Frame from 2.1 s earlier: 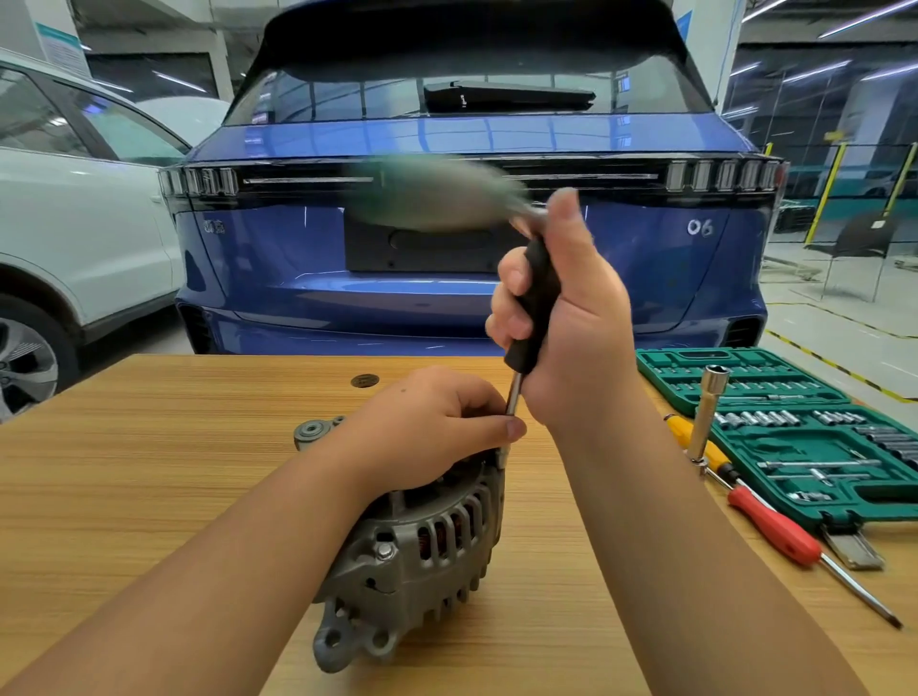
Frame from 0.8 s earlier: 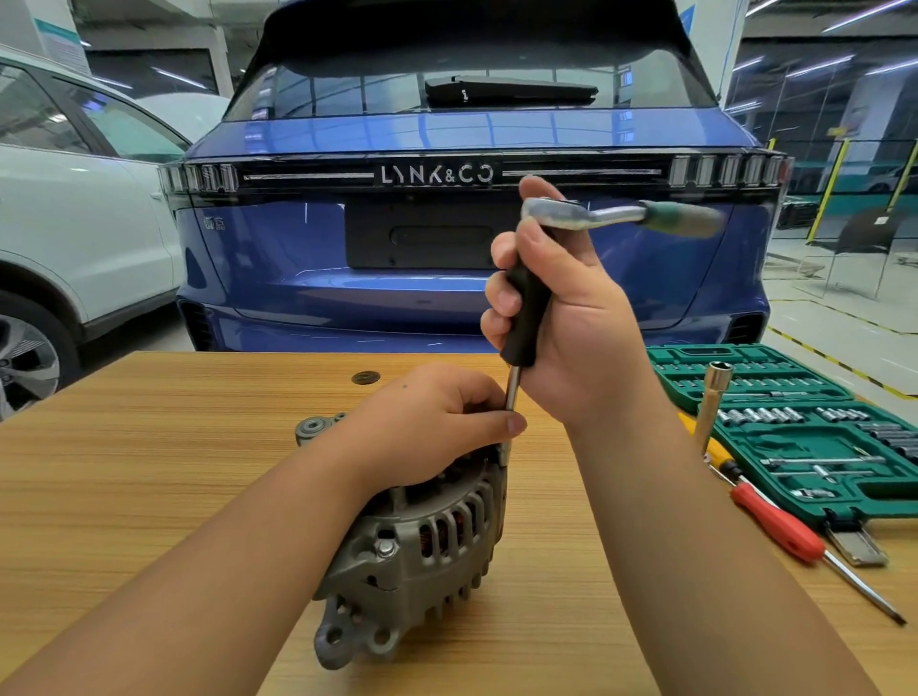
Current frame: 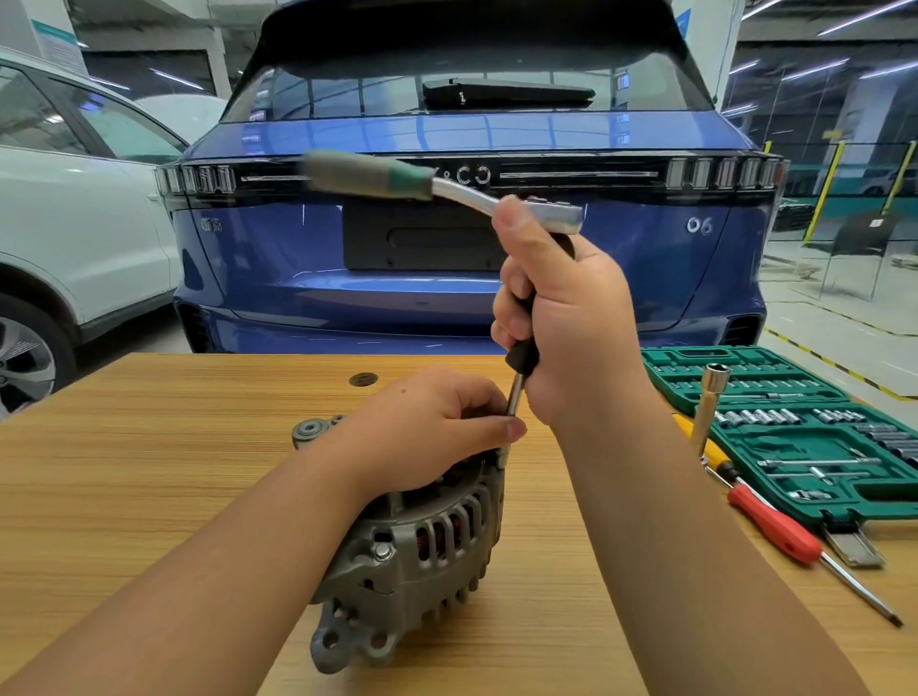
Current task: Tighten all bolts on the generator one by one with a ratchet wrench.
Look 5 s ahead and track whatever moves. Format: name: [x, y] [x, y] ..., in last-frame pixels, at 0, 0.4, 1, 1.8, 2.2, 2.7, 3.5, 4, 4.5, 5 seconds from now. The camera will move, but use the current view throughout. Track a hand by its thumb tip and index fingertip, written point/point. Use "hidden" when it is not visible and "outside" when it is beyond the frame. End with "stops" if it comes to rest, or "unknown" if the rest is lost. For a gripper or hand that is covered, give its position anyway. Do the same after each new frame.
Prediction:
ratchet wrench with green-grey handle and black extension: [548, 217] [537, 216] [532, 220] [545, 215] [537, 217] [527, 218] [524, 216] [526, 218] [544, 215] [517, 216]
right hand: [506, 211]/[498, 251] [489, 247]/[498, 180] [536, 194]/[498, 236] [507, 240]/[515, 183] [511, 244]/[505, 196] [519, 240]/[458, 258] [493, 239]/[462, 242] [515, 244]/[482, 182] [499, 220]/[476, 256] [491, 246]/[477, 184]

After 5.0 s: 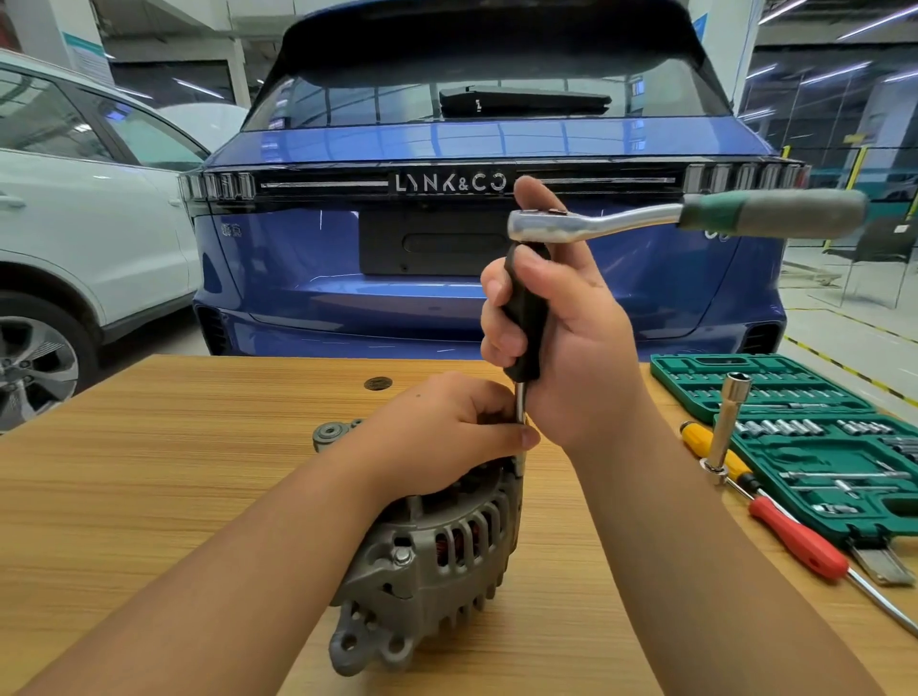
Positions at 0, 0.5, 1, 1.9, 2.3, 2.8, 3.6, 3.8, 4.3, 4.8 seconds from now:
ratchet wrench with green-grey handle and black extension: [541, 227] [566, 225] [548, 226] [559, 222] [554, 225] [555, 224] [570, 226] [573, 225] [554, 228] [563, 225]
right hand: [514, 256]/[501, 195] [539, 206]/[508, 254] [508, 249]/[508, 193] [510, 250]/[520, 194] [606, 217]/[498, 217] [522, 249]/[513, 203] [526, 227]/[512, 260] [536, 247]/[520, 203] [603, 219]/[499, 203] [524, 252]/[524, 202]

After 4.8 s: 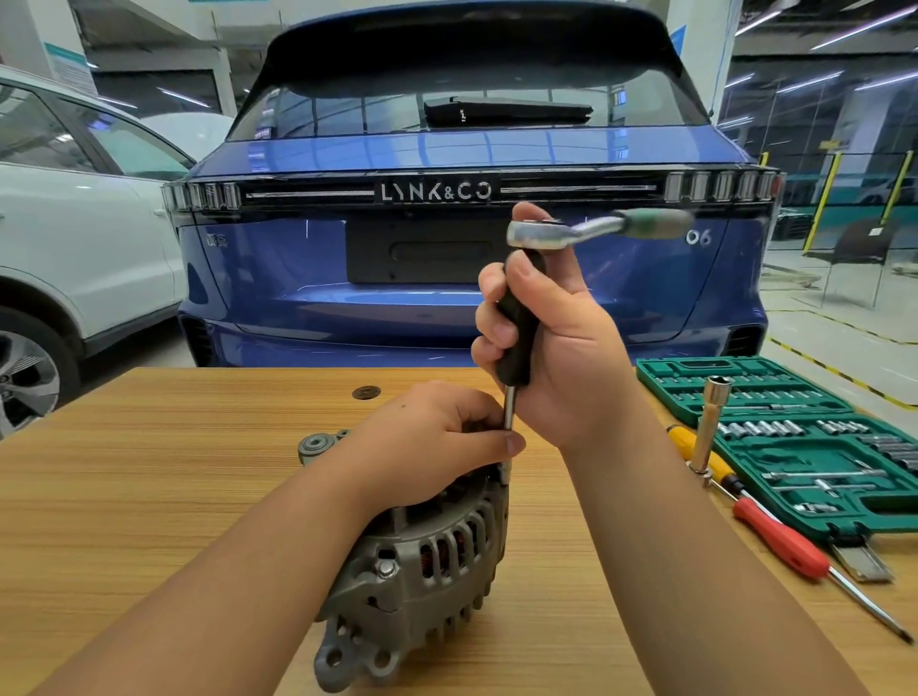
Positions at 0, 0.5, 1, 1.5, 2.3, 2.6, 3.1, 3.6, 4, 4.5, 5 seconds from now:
right hand: [502, 263]/[502, 213] [587, 220]/[481, 224] [485, 267]/[495, 204] [542, 245]/[477, 210] [504, 267]/[493, 204] [548, 209]/[496, 250] [492, 261]/[504, 195] [514, 234]/[496, 271] [492, 261]/[502, 197] [534, 228]/[500, 252] [491, 257]/[498, 199]

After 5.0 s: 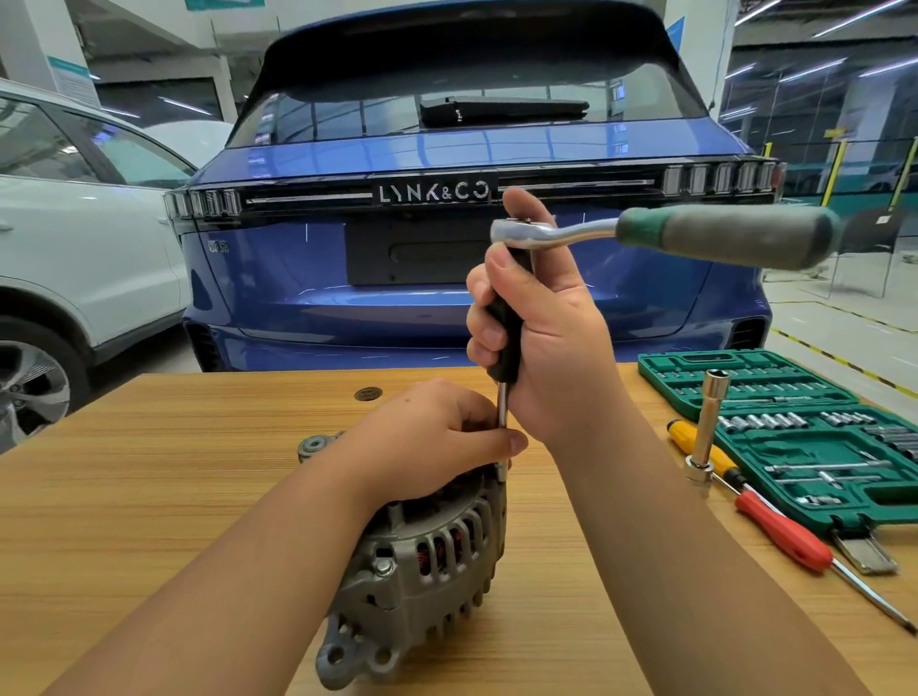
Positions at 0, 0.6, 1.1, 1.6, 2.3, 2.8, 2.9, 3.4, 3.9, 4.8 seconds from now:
ratchet wrench with green-grey handle and black extension: [524, 234] [543, 232] [517, 235] [544, 231] [519, 234] [518, 233] [524, 232] [514, 234] [544, 233] [528, 237]
right hand: [481, 255]/[486, 197] [506, 232]/[496, 262] [487, 261]/[481, 203] [495, 237]/[487, 259] [468, 263]/[474, 211] [521, 222]/[488, 258] [495, 239]/[483, 268] [475, 274]/[485, 201] [506, 226]/[495, 253] [528, 219]/[492, 256]

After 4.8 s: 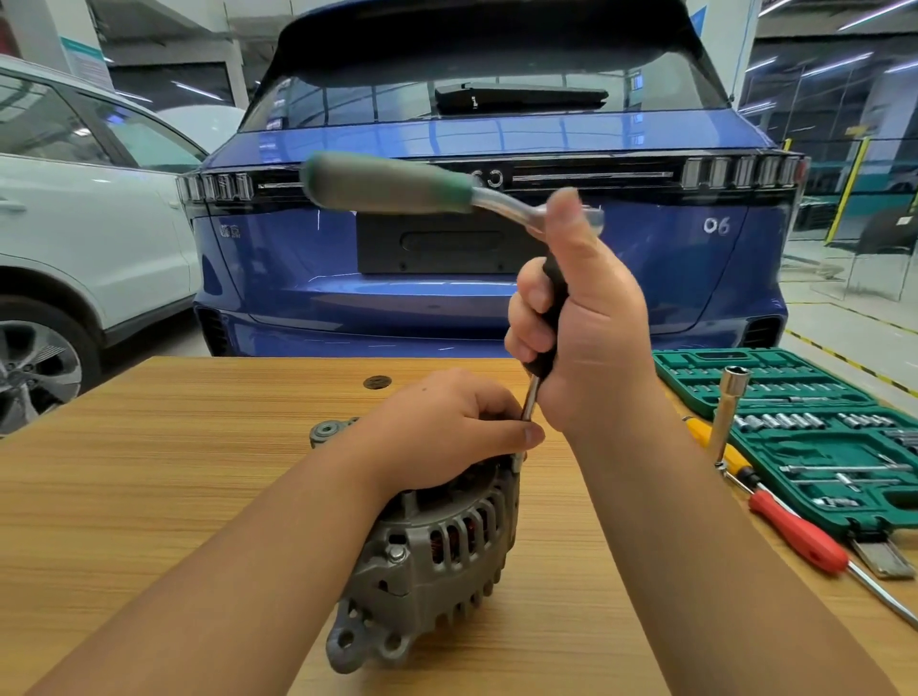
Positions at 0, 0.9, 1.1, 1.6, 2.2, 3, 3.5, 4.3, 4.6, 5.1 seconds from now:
ratchet wrench with green-grey handle and black extension: [552, 221] [546, 222] [577, 219] [548, 221] [569, 219] [569, 218] [543, 222] [547, 221] [558, 221] [564, 218]
right hand: [553, 202]/[514, 241] [598, 201]/[493, 213] [537, 214]/[517, 243] [518, 242]/[510, 185] [527, 230]/[519, 199] [524, 221]/[518, 241] [524, 246]/[504, 187] [500, 247]/[506, 189] [602, 220]/[502, 202] [520, 235]/[522, 193]

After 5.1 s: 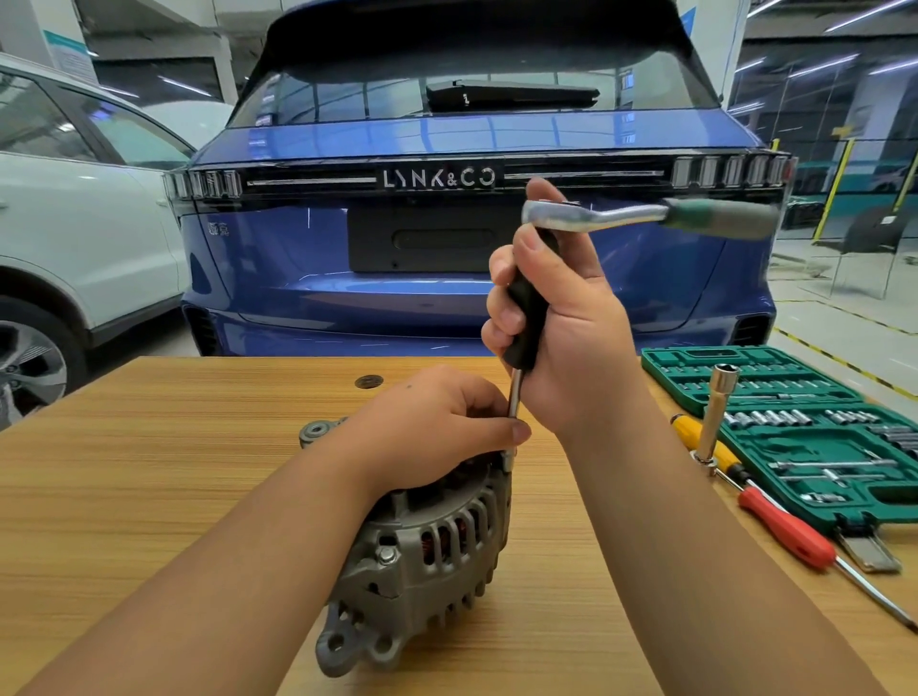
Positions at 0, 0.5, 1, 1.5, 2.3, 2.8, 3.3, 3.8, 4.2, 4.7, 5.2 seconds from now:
ratchet wrench with green-grey handle and black extension: [554, 217] [532, 221] [567, 218] [541, 221] [527, 215] [523, 221] [541, 216] [546, 222] [548, 224] [567, 227] [548, 224]
right hand: [510, 234]/[512, 191] [543, 248]/[482, 195] [517, 221]/[502, 221] [529, 238]/[496, 185] [487, 255]/[481, 212] [558, 230]/[492, 193] [500, 243]/[496, 214] [576, 231]/[484, 203] [616, 212]/[456, 244] [651, 165]/[496, 206] [593, 173]/[477, 223]

